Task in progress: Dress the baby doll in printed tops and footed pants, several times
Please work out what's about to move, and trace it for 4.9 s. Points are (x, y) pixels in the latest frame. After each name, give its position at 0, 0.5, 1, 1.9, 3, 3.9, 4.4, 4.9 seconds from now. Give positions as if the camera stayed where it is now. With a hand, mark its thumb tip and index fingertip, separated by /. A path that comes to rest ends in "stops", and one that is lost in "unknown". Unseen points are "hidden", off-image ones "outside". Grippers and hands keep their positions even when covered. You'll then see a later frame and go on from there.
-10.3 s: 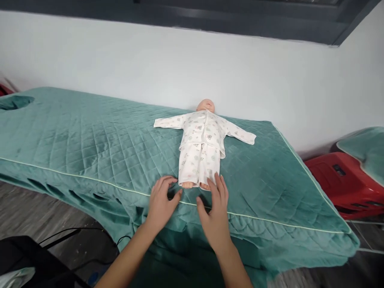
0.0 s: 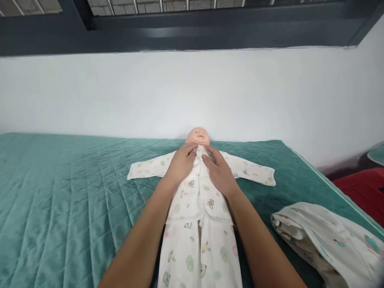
left hand: (195, 148)/(203, 146) (195, 150)/(206, 147) (194, 150)/(205, 146) (194, 152)/(202, 151) (201, 160)/(202, 160) (201, 161)/(200, 164) stops
right hand: (203, 154)/(202, 147) (203, 156)/(199, 149) (202, 156)/(195, 150) (206, 158)/(206, 154) (205, 169)/(202, 162) (205, 170)/(203, 161) (204, 170)/(202, 162) (202, 169)/(200, 163)

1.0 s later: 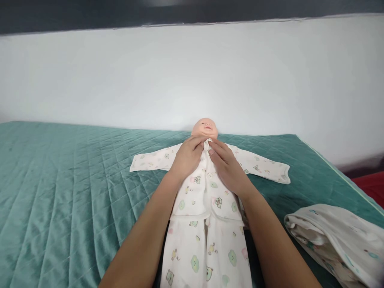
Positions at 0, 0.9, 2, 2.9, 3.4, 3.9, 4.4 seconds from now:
left hand: (201, 142)/(214, 139) (202, 144)/(210, 144) (210, 154)/(211, 153) (209, 155)/(208, 158) stops
right hand: (211, 150)/(203, 143) (214, 152)/(215, 148) (214, 164)/(210, 157) (214, 165)/(212, 155) (213, 165)/(211, 156) (211, 164)/(209, 157) (210, 155)/(211, 160)

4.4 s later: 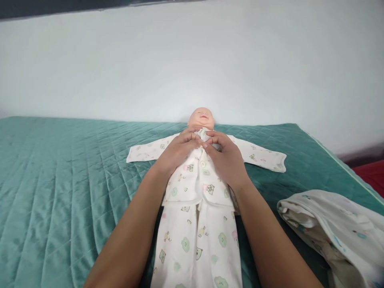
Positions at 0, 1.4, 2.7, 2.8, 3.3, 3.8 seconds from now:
left hand: (201, 140)/(202, 146) (202, 140)/(200, 143) (200, 159)/(202, 164) stops
right hand: (204, 142)/(205, 148) (209, 148)/(208, 148) (199, 169)/(204, 168) (200, 168)/(204, 167) (205, 162)/(205, 164) (205, 161)/(206, 166)

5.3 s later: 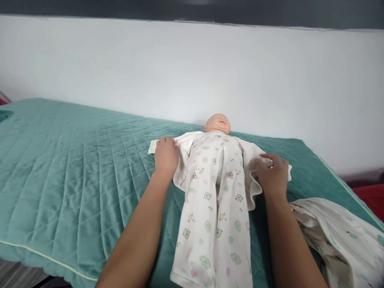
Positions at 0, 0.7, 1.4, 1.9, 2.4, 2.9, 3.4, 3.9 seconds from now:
white printed button-up baby top: (248, 162) (246, 161) (248, 168) (246, 171) (248, 177) (252, 159) (253, 158) (188, 166)
left hand: (172, 144)/(175, 144) (185, 143)/(193, 135) (179, 144)/(186, 137) (181, 145)/(189, 136) (181, 148)/(185, 137) (180, 144)/(184, 138) (178, 142)/(182, 137) (174, 141)/(182, 135)
right hand: (258, 160)/(260, 155) (252, 160)/(246, 148) (257, 158)/(251, 144) (247, 158)/(245, 145) (241, 149)/(235, 138) (185, 144)/(186, 139) (185, 148)/(186, 144) (192, 141)/(193, 138)

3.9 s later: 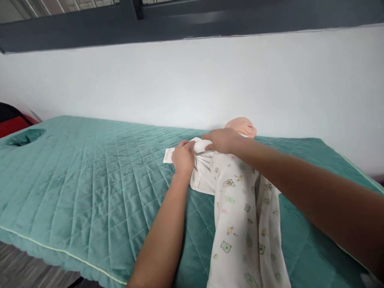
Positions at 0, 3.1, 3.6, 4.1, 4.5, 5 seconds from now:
white printed button-up baby top: (203, 172) (280, 175) (280, 175) (280, 175) (269, 178) (268, 179)
baby doll in printed pants: (243, 188) (231, 185) (232, 185) (238, 188) (233, 186) (229, 187)
left hand: (188, 148)/(195, 142) (196, 151)/(196, 140) (196, 152)/(196, 140) (226, 148)/(235, 142) (258, 159)/(254, 157) (260, 159)/(261, 155)

